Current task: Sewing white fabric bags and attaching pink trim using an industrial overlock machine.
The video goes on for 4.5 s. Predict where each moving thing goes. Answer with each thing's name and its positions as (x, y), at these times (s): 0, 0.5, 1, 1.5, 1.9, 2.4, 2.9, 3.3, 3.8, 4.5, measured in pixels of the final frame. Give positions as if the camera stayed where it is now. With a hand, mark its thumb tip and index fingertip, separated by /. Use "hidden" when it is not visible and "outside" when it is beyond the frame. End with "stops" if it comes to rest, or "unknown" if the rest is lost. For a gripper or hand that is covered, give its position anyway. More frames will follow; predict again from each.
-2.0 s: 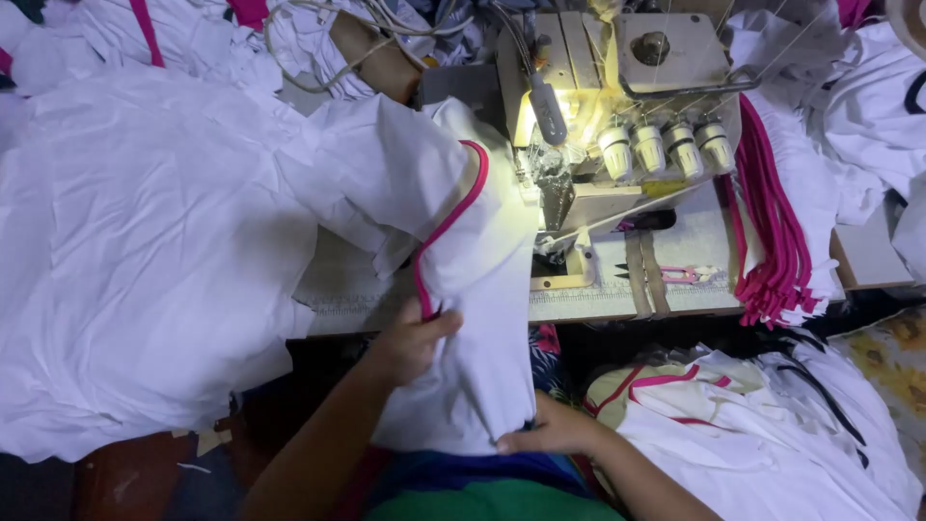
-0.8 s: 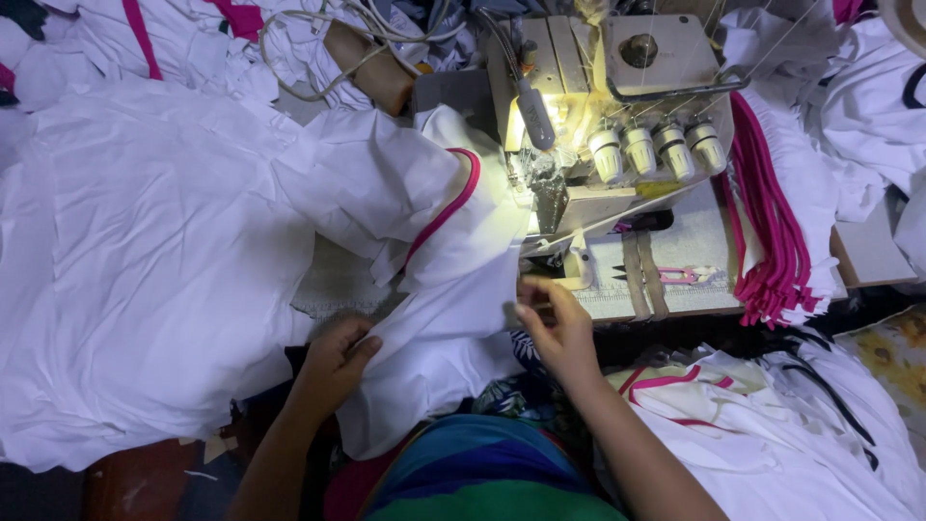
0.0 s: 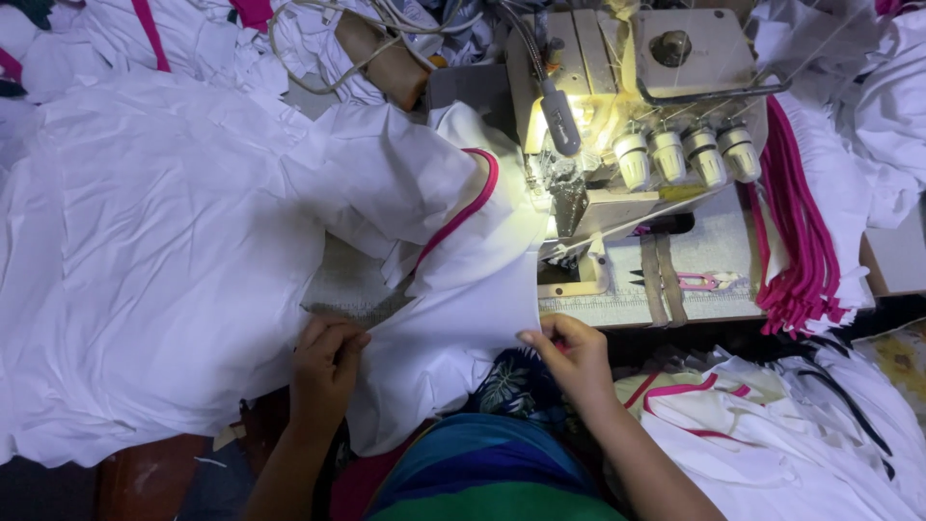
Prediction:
white garment with pink trim: (449, 268) (448, 264) (454, 234) (469, 216) (472, 228) (470, 216) (454, 260) (450, 261) stops
left hand: (363, 336)/(364, 333) (326, 324)/(343, 342) (496, 269)/(493, 268) (530, 255)/(515, 265) (541, 307)/(526, 323) (537, 275)/(538, 279) (331, 321)/(333, 307) (530, 383)/(513, 373) (499, 364)/(496, 364) (527, 411)/(540, 407)
right hand: (524, 335)/(535, 342) (508, 341)/(509, 349) (529, 307)/(524, 312) (538, 312)/(532, 312) (540, 331)/(531, 334) (543, 290)/(536, 301) (539, 361)/(541, 369) (530, 366)/(527, 371) (508, 382)/(513, 381) (525, 400)/(523, 394)

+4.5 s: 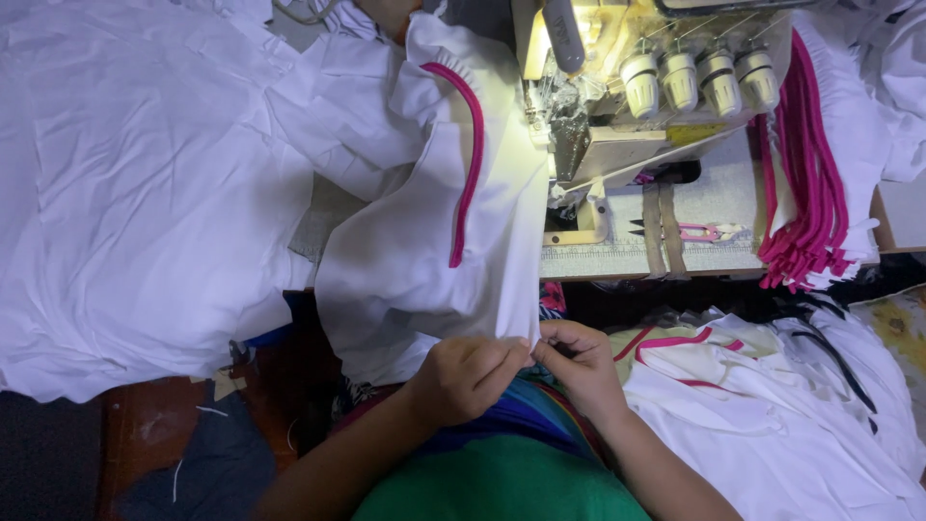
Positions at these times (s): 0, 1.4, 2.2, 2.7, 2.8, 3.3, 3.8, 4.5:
white garment with pink trim: (441, 203) (450, 177) (454, 198) (456, 191) (453, 190) (431, 146) (433, 203) (403, 243)
left hand: (520, 349)/(533, 346) (519, 258)/(533, 244) (532, 317)/(527, 326) (434, 260)/(371, 203) (374, 252)/(380, 241) (506, 218)/(525, 205) (491, 146)/(501, 106) (386, 277)/(466, 286)
right hand: (519, 343)/(516, 338) (522, 311)/(523, 319) (532, 331)/(519, 316) (545, 334)/(524, 315) (544, 325)/(530, 310) (543, 235)/(530, 222) (539, 190)/(555, 166) (438, 387)/(424, 386)

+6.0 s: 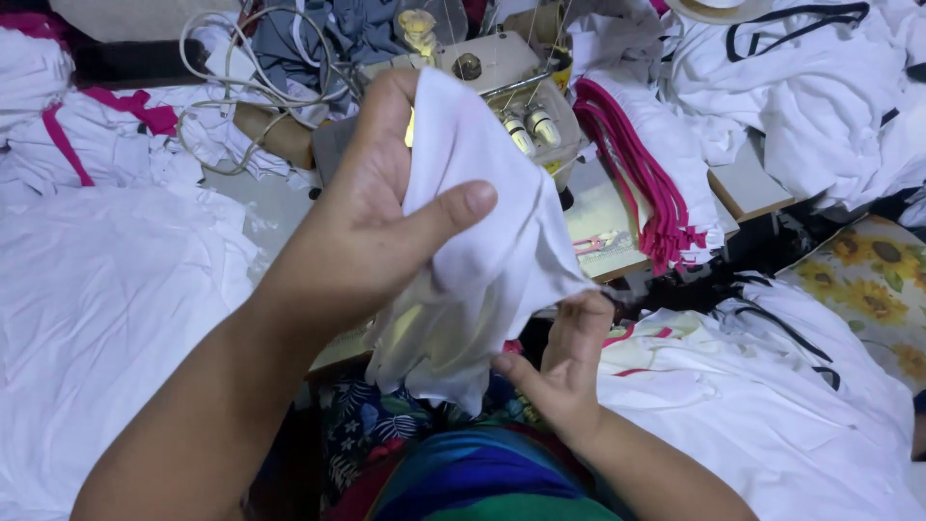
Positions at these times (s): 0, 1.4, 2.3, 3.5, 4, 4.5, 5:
white garment with pink trim: (477, 246) (797, 265) hidden hidden hidden hidden hidden
plain white garment body: (101, 318) (101, 318) (101, 318) (81, 357) (57, 358) (15, 383) (107, 417)
left hand: (487, 182)/(464, 103) (650, 152)/(646, 75) (190, 274)/(188, 262) (138, 217)/(136, 211) (243, 304)/(237, 303) (242, 316)/(246, 309) (52, 393)/(68, 378)
right hand: (501, 350)/(559, 296) outside (409, 362)/(404, 354) (349, 324)/(351, 327) (349, 327)/(348, 328) (254, 313)/(239, 266) (292, 250)/(267, 234)

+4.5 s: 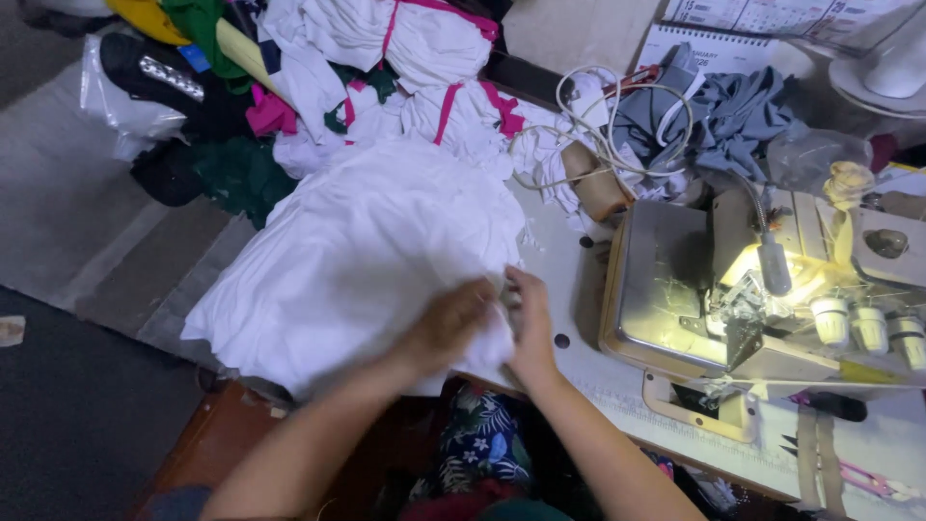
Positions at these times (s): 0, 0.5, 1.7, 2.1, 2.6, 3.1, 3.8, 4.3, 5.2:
plain white garment body: (369, 275) (471, 336) (561, 368) (486, 403) (554, 358) (560, 368) (553, 342) (564, 371) (575, 351)
left hand: (485, 311)/(489, 306) (396, 302)/(409, 298) (354, 294)/(389, 259) (345, 239)/(360, 234) (661, 279)/(665, 264) (670, 291)/(670, 295) (700, 377)/(707, 343) (590, 312)/(596, 254) (526, 334)/(530, 328)
right hand: (493, 314)/(507, 272) (581, 297)/(569, 272) outside outside (681, 440)/(679, 424) (707, 380)/(726, 351) (710, 386)/(781, 370) (660, 477)/(675, 449) outside

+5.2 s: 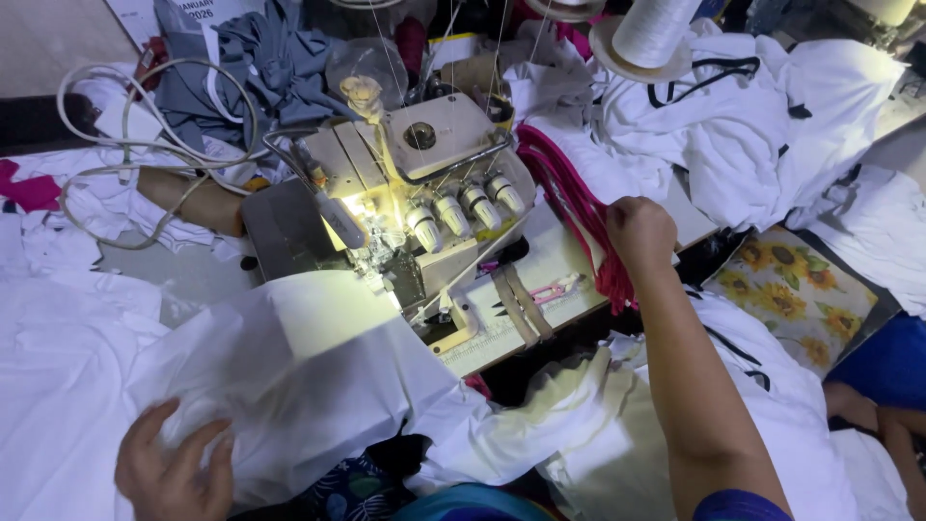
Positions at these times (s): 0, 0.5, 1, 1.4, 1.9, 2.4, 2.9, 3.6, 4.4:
plain white garment body: (304, 384) (286, 385) (286, 385) (286, 385) (286, 385) (249, 380) (250, 376) (271, 397) (203, 370)
small white panel with pink trim: (600, 203) (557, 297) (410, 417) (358, 373) (357, 375) (376, 376) (380, 356) (381, 355) (341, 367)
left hand: (224, 429)/(224, 419) (501, 335)/(525, 334) (414, 424)/(418, 394) (347, 298)/(326, 261) (350, 301)/(333, 278) (405, 346)/(367, 296) (393, 339)/(365, 288) (344, 268)/(337, 257) (100, 369)/(116, 363)
right hand: (619, 209)/(614, 211) (534, 378)/(534, 382) (443, 436)/(434, 424) (391, 381)/(395, 376) (397, 394)/(422, 397) (413, 380)/(418, 391) (413, 359)/(417, 371) (436, 400)/(439, 405) (404, 446)/(415, 442)

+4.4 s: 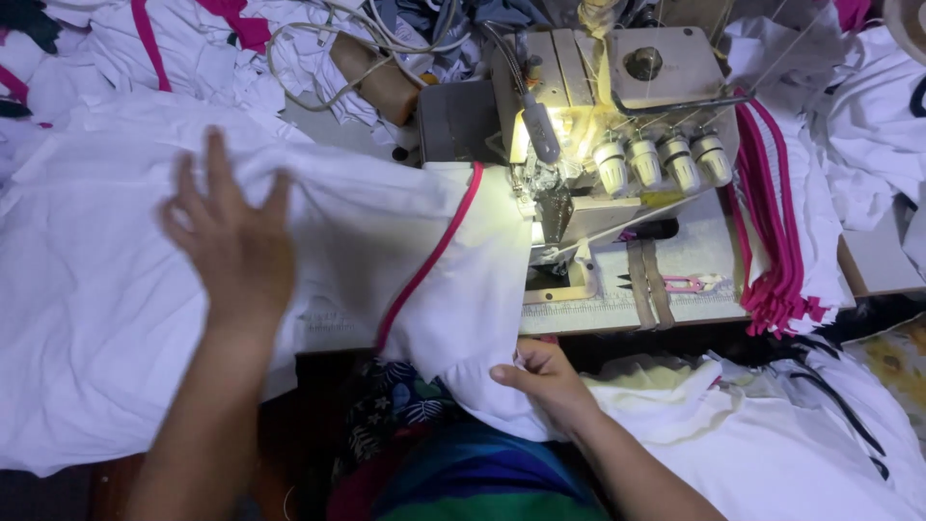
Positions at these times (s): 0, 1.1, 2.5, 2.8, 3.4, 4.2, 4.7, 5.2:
plain white garment body: (347, 239) (364, 247) (358, 232) (358, 233) (311, 120) (352, 193) stops
small white panel with pink trim: (463, 282) (507, 281) (505, 248) (505, 243) (468, 254) (478, 289) (482, 255) (481, 258)
left hand: (279, 206)/(292, 205) (509, 317)/(492, 322) (531, 291)/(529, 300) (529, 307)/(530, 284) (307, 221)/(319, 174) (418, 324)/(416, 290) (493, 265)/(465, 210) (475, 267)/(474, 264)
right hand: (497, 376)/(508, 377) (532, 371)/(530, 368) (541, 315)/(545, 333) (527, 345)/(543, 353) (489, 413)/(465, 358) (512, 356)/(494, 335) (523, 335)/(527, 326) (516, 353)/(511, 355)

